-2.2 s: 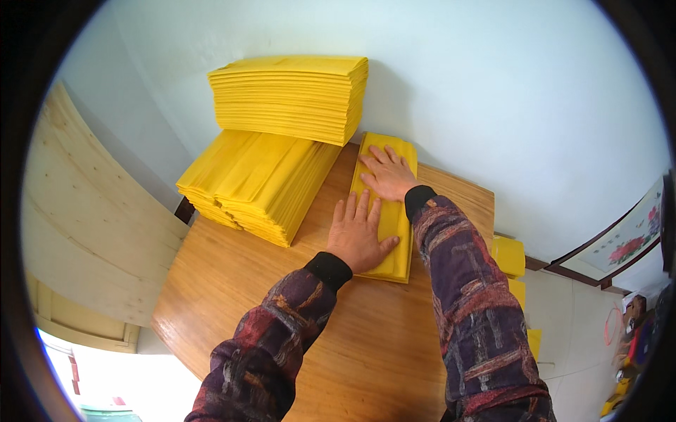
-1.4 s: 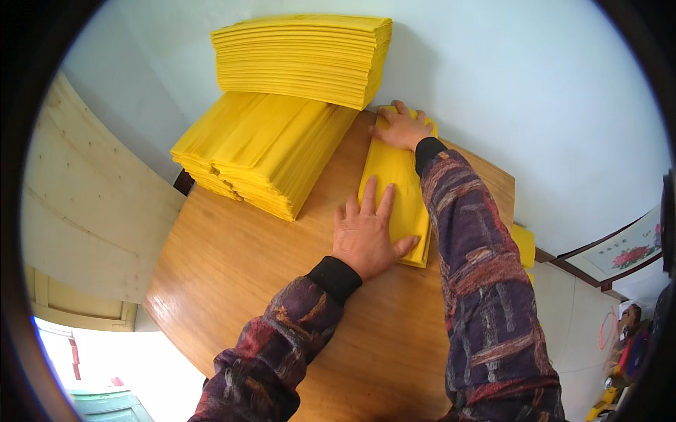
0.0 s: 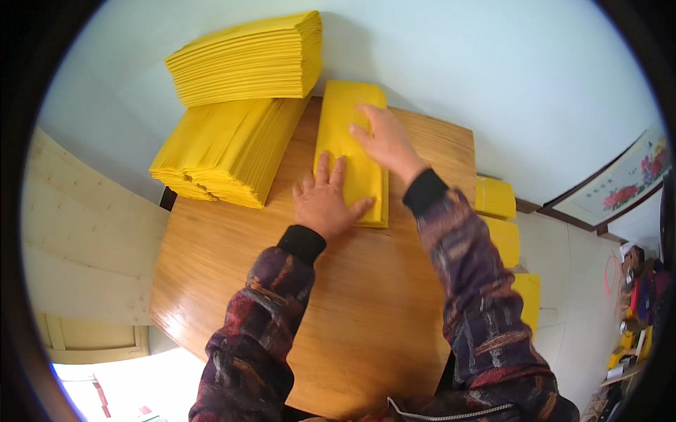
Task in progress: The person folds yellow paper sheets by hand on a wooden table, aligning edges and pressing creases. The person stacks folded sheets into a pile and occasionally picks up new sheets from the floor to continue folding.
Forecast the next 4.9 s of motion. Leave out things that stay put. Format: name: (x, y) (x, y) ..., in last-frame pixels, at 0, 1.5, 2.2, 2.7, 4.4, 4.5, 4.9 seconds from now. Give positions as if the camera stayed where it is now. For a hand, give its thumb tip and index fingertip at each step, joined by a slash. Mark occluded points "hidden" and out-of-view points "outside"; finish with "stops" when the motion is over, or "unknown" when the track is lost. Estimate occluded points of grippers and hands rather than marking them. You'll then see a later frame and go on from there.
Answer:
left hand: (368, 202)/(339, 158) (387, 191)/(353, 142) (389, 222)/(373, 180) (374, 349)/(390, 322) unknown
right hand: (349, 131)/(356, 109) (404, 217)/(405, 196) (331, 136)/(333, 114) (469, 295)/(469, 291) (486, 317)/(488, 317) (486, 317)/(488, 317) (490, 319)/(496, 315)

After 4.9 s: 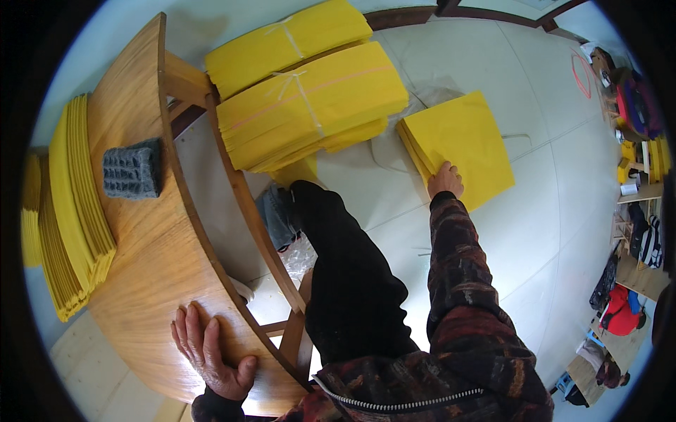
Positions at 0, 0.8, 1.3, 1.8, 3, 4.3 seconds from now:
bunch of unfolded yellow paper sheets: (461, 148) (488, 135) outside (183, 412) outside (139, 397)
left hand: (254, 357)/(212, 320) (258, 338)/(221, 305) (256, 318)/(223, 285) (225, 398)/(224, 388) (209, 380)/(205, 371) (161, 368)/(149, 369)
right hand: (439, 175)/(445, 168) (501, 156)/(500, 146) (607, 348)/(611, 298) (220, 323)/(209, 298) (213, 323)/(203, 295) (162, 321)/(139, 298)

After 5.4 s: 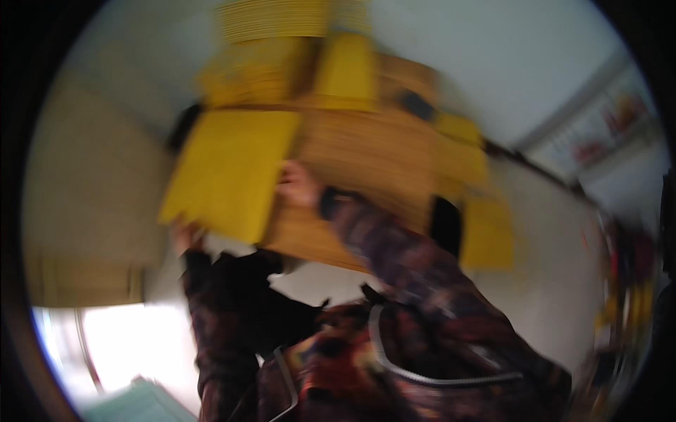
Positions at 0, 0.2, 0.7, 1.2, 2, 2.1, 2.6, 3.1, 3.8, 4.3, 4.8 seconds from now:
left hand: (184, 217)/(181, 212) (167, 221)/(169, 217) (175, 215)/(183, 215) (185, 217)/(190, 218) (194, 218)/(201, 225) (196, 217)/(202, 224) (204, 213)/(208, 220) (206, 212)/(210, 220) (205, 216)/(209, 222) stops
right hand: (278, 191)/(269, 169) (273, 184)/(265, 161) (270, 189)/(268, 168) (277, 187)/(274, 166) (299, 185)/(299, 161) (299, 186)/(298, 162) (276, 222)/(273, 162) (276, 232)/(268, 171) (274, 240)/(273, 180) (282, 197)/(289, 158) (301, 129)/(312, 110)

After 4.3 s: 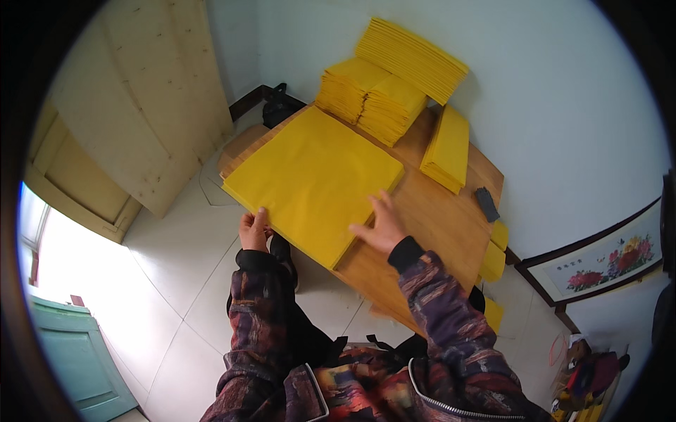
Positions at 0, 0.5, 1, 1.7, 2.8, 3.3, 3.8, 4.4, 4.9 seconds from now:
left hand: (260, 206)/(259, 215) (259, 210)/(259, 217) (248, 204)/(249, 210) (269, 135)/(261, 135) (240, 176)/(218, 168) (279, 119)/(263, 113) (288, 115)/(278, 113) (279, 126)/(271, 120) (274, 125)/(271, 125)
right hand: (353, 229)/(371, 196) (384, 173)/(397, 160) (381, 186)/(395, 177) (351, 264)/(369, 242) (359, 232)/(361, 222) (381, 182)/(395, 171) (378, 181)/(391, 162) (374, 182)/(390, 163) (378, 180)/(385, 162)

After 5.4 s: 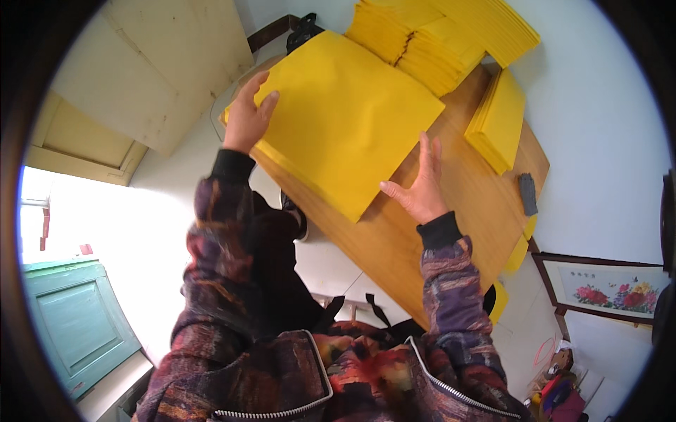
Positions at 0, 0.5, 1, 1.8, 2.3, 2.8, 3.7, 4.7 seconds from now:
bunch of unfolded yellow paper sheets: (338, 118) (332, 121) (337, 114) (334, 113) (329, 120) (324, 118) (322, 114) (340, 116)
left hand: (273, 94)/(264, 77) (271, 150)/(253, 133) (271, 155)/(255, 137) (271, 156)/(254, 140) (269, 153)/(250, 140) (265, 151)/(247, 140) (259, 162)/(249, 148) (262, 134)/(257, 121)
right hand: (385, 182)/(426, 134) (368, 208)/(386, 134) (362, 212)/(384, 140) (361, 212)/(389, 142) (372, 204)/(372, 127) unknown

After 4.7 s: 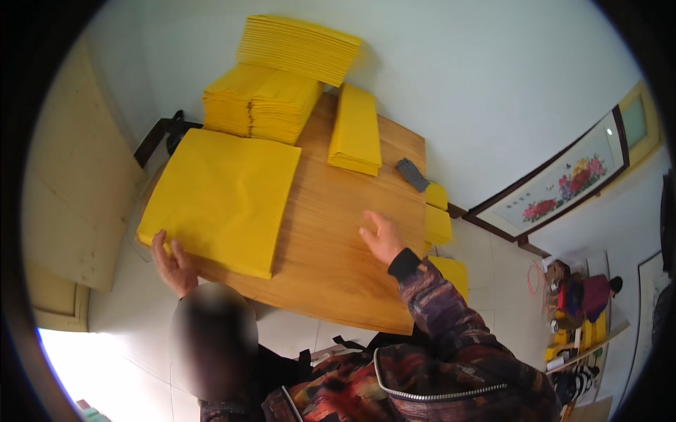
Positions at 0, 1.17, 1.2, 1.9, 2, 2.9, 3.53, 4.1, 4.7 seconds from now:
bunch of unfolded yellow paper sheets: (224, 199) (215, 208) (214, 208) stops
left hand: (172, 241)/(164, 231) (227, 251)/(228, 234) (228, 252)/(229, 234) (238, 260)/(237, 244) (239, 259)/(237, 244) (231, 243)/(229, 240) (234, 252)/(231, 245) (230, 243)/(226, 241) (233, 247)/(229, 243)
right hand: (365, 229)/(370, 213) (286, 272)/(276, 250) (283, 271)/(273, 250) (277, 250)/(278, 247) (277, 247)/(277, 244) (282, 263)/(278, 255) (278, 247)/(280, 246) (284, 265)/(279, 253) (279, 248)/(281, 246)

